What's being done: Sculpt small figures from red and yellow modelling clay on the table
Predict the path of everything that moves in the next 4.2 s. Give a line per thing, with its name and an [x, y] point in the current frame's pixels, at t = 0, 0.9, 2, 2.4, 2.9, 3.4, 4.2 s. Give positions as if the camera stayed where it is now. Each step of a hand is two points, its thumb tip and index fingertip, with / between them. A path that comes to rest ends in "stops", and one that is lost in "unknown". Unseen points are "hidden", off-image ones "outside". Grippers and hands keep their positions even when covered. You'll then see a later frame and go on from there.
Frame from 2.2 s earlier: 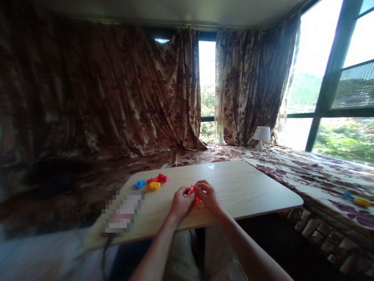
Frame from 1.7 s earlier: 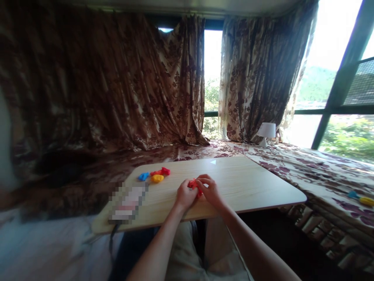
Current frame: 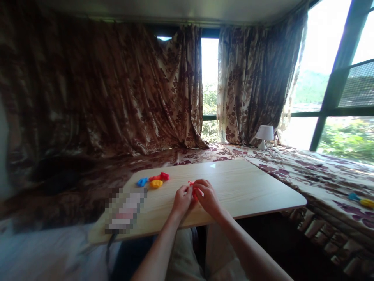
red clay figure: [193, 192] [194, 193] [193, 191] [196, 187] [196, 188] [192, 186] [190, 182]
left hand: [193, 185]/[195, 190] [191, 185]/[194, 190] [192, 185]/[194, 189] [192, 186]/[193, 192] [195, 189]/[195, 189] [197, 187]/[196, 185] [195, 187]/[192, 182]
right hand: [196, 189]/[190, 188] [195, 188]/[189, 186] [196, 189]/[189, 187] [198, 185]/[194, 183] [198, 185]/[194, 182] [198, 186]/[194, 181] [196, 187]/[198, 178]

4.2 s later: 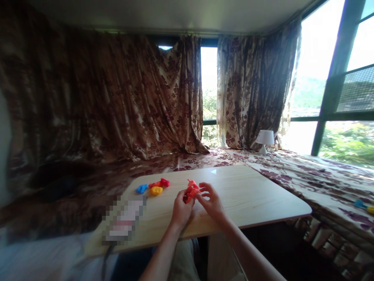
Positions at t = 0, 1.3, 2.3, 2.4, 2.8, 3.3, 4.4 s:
red clay figure: [191, 191] [196, 197] [194, 198] [194, 198] [194, 199] [192, 197] [197, 195]
left hand: [196, 196]/[192, 191] [196, 202]/[199, 197] [191, 201]/[194, 198] [191, 201]/[194, 198] [191, 201]/[194, 200] [190, 200]/[192, 199] [197, 200]/[200, 196]
right hand: [197, 196]/[199, 186] [200, 193]/[196, 194] [202, 197]/[194, 191] [205, 197]/[194, 191] [201, 199]/[192, 195] [198, 195]/[194, 194] [198, 195]/[198, 193]

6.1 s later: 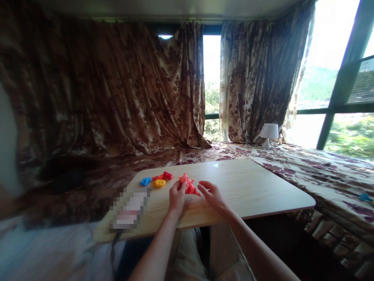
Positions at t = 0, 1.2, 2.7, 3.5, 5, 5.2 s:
red clay figure: [189, 186] [192, 186] [195, 184] [196, 186] [200, 188] [200, 189]
left hand: [187, 181]/[188, 179] [189, 183]/[190, 183] [196, 188]/[196, 184] [193, 191]/[193, 177] [197, 188]/[200, 182] [196, 189]/[199, 182]
right hand: [199, 185]/[197, 184] [195, 194]/[195, 191] [199, 191]/[197, 180] [198, 193]/[195, 190] [201, 184]/[204, 195] [200, 185]/[203, 195]

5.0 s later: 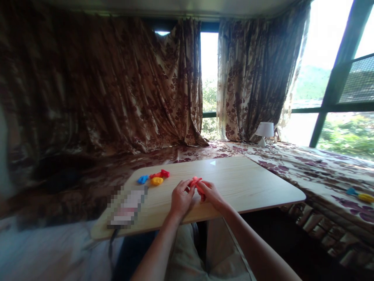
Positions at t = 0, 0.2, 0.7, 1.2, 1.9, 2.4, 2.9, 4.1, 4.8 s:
red clay figure: [197, 185] [197, 185] [197, 185] [195, 180] [191, 184] [190, 182] [188, 184] [190, 181] [186, 181]
left hand: [194, 185]/[196, 180] [193, 186]/[195, 179] [192, 186]/[196, 181] [189, 180]/[192, 185] [186, 180]/[190, 184] [189, 183]/[193, 182] [185, 181]/[189, 183] [192, 178]/[192, 181] [184, 178]/[188, 181]
right hand: [197, 181]/[200, 192] [197, 182]/[200, 192] [197, 181]/[200, 192] [197, 182]/[195, 187] [191, 188]/[190, 183] [195, 186]/[191, 185] [193, 187]/[191, 190] [190, 190]/[190, 193] [195, 183]/[192, 185]

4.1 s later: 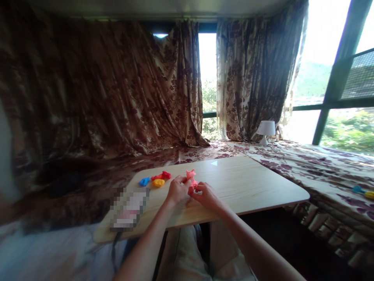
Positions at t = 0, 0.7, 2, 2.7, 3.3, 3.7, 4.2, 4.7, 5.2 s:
left hand: [193, 179]/[194, 182] [186, 179]/[189, 182] [192, 185]/[195, 183] [191, 187]/[194, 187] [190, 187]/[195, 187] [190, 185]/[195, 186] [191, 185]/[197, 186] [196, 187]/[195, 180] [197, 190]/[193, 178]
right hand: [192, 191]/[192, 195] [197, 184]/[194, 186] [196, 186]/[193, 187] [196, 187]/[193, 189] [198, 185]/[195, 186] [198, 186]/[195, 186] [198, 184]/[196, 187] [198, 184]/[195, 184] [199, 184]/[195, 183]

